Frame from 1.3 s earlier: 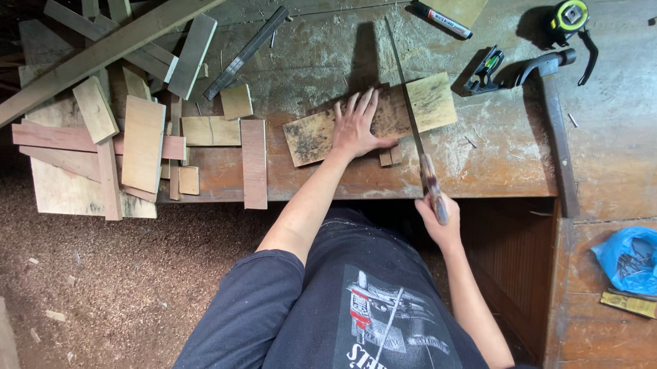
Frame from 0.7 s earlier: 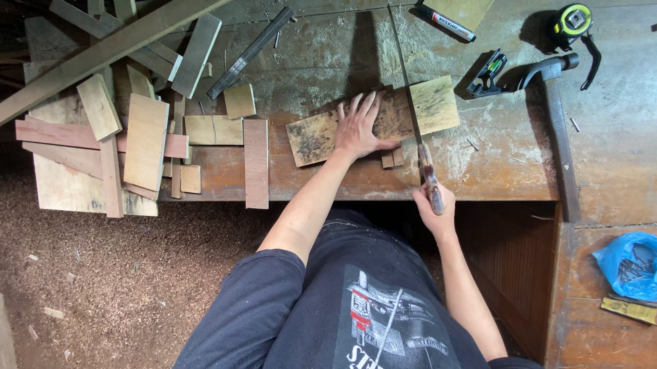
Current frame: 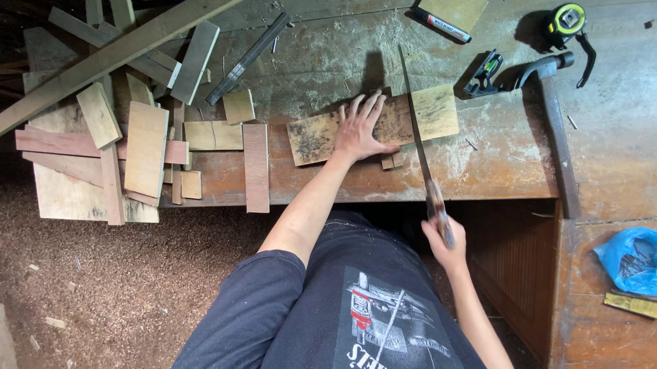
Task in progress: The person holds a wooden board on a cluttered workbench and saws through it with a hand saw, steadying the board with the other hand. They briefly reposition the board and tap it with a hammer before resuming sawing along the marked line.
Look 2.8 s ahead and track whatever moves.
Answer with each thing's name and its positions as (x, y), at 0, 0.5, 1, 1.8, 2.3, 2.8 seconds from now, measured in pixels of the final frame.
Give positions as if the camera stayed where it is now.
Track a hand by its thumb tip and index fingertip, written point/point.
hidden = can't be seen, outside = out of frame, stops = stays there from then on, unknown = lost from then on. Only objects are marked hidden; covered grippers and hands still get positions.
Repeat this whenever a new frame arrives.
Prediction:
hand saw with wooden handle: (422, 154) (429, 183) (416, 124) (415, 128) (419, 134) (430, 181)
right hand: (424, 224)/(432, 231) (430, 249)/(437, 256) (416, 197)/(423, 203) (415, 199)/(423, 206) (419, 207)/(426, 213) (430, 249)/(436, 256)

